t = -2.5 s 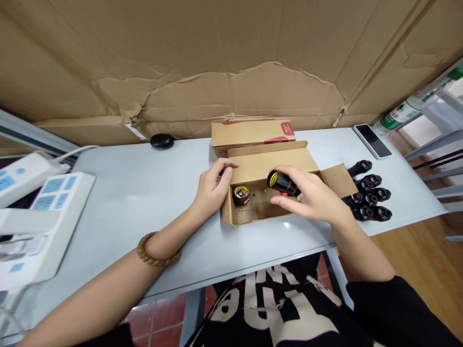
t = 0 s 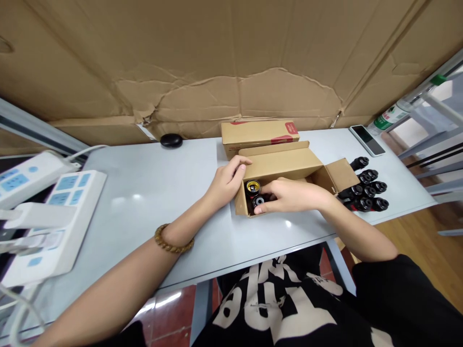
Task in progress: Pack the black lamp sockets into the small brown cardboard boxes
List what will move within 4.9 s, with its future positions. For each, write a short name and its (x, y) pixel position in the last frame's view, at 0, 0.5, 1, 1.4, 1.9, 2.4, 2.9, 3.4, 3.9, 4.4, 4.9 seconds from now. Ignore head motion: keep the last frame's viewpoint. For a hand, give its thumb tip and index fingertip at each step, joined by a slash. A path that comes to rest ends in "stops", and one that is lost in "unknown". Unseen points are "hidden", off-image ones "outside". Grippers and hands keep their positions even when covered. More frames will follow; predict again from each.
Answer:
black lamp socket: (360, 164) (359, 157) (358, 152) (321, 166) (283, 178) (282, 180) (282, 181) (281, 183) (285, 183) (269, 198) (271, 203)
right hand: (252, 213)/(268, 210) (353, 145)/(343, 143) (351, 158)/(353, 157) (306, 179)/(302, 159) (271, 185)/(268, 175) (274, 189)/(268, 175) (274, 192)/(268, 178) (273, 196)/(267, 179) (276, 197)/(269, 180) (274, 203)/(264, 196) (277, 203)/(263, 200)

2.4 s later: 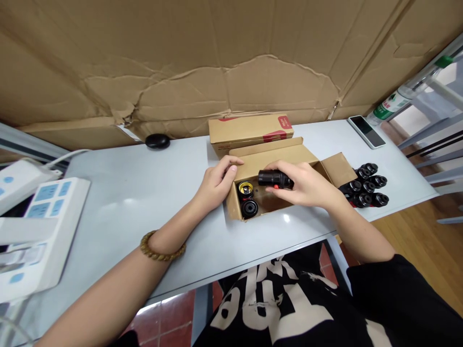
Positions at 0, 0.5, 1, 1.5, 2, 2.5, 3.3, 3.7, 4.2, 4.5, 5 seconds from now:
black lamp socket: (276, 179) (275, 181) (274, 183) (278, 184) (263, 199) (265, 204) stops
black lamp socket: hidden hidden hidden hidden hidden hidden (353, 166) (355, 128) (298, 171) (276, 173) (276, 176)
right hand: (267, 190)/(261, 174) (266, 193)/(261, 178) (266, 198)/(260, 179) (268, 199)/(261, 181) (268, 204)/(258, 196) (271, 204)/(256, 201) (349, 174)/(343, 171) (359, 129)/(344, 127) (282, 185)/(276, 165) (264, 183)/(254, 166) (266, 188)/(258, 171)

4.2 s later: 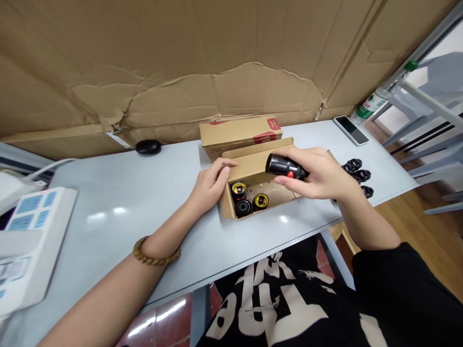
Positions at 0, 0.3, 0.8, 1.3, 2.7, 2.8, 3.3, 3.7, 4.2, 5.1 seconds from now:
black lamp socket: (287, 168) (266, 170) (267, 174) (266, 172) (257, 185) stops
black lamp socket: (352, 166) (352, 166) (352, 166) (352, 166) (352, 166) (352, 166) (352, 166) (351, 158) (350, 149) (284, 158)
right hand: (271, 181)/(265, 163) (255, 180)/(245, 166) (258, 186)/(249, 170) (258, 185)/(250, 167) (262, 188)/(255, 186) (259, 188)/(256, 185) (256, 187)/(254, 181) (336, 141)/(333, 138) (353, 141)/(345, 148) (267, 175)/(265, 150)

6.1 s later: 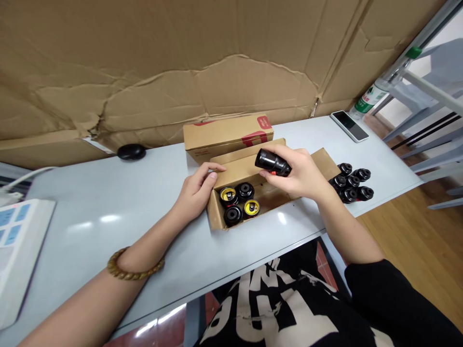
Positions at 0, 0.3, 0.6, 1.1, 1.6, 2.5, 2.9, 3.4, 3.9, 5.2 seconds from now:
black lamp socket: (273, 163) (273, 163) (274, 165) (274, 169) (273, 169) (272, 172) (273, 192) (265, 200) stops
black lamp socket: (345, 169) (345, 169) (345, 169) (345, 169) (345, 169) (345, 169) (345, 169) (345, 169) (344, 167) (271, 169)
right hand: (261, 174)/(255, 154) (258, 176)/(254, 153) (260, 174)/(256, 157) (264, 176)/(254, 164) (256, 184)/(253, 159) (262, 185)/(258, 164) (267, 202)/(267, 196) (267, 188)/(272, 194) (332, 171)/(329, 165) (264, 180)/(255, 162)

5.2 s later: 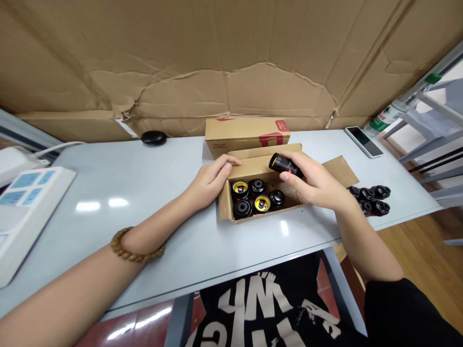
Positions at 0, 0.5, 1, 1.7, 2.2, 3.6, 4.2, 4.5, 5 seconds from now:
black lamp socket: (287, 167) (288, 171) (285, 167) (285, 167) (283, 178) (272, 183) stops
black lamp socket: (366, 195) (366, 195) (366, 195) (366, 195) (366, 195) (361, 193) (356, 149) (301, 164) (298, 161)
right hand: (279, 176)/(271, 159) (278, 183)/(272, 162) (279, 179)/(269, 159) (280, 178)/(270, 162) (278, 187)/(275, 173) (349, 199)/(354, 192) (344, 160)/(340, 137) (284, 175)/(283, 155) (287, 175)/(283, 151)

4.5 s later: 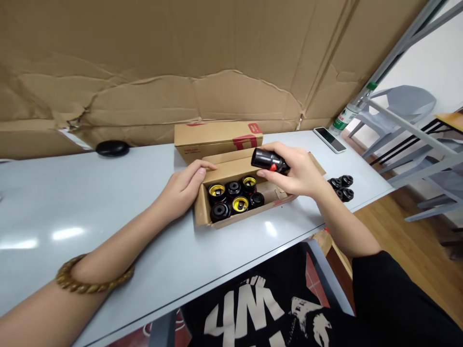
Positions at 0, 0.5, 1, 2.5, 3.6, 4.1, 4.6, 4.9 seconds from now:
black lamp socket: (270, 161) (267, 159) (272, 157) (276, 170) (262, 182) stops
black lamp socket: (333, 184) (333, 184) (333, 184) (333, 184) (333, 184) (323, 173) (307, 157) (272, 158)
right hand: (257, 173)/(255, 156) (260, 173)/(255, 151) (267, 165)/(259, 148) (273, 183)/(270, 164) (321, 166)/(322, 161) unknown

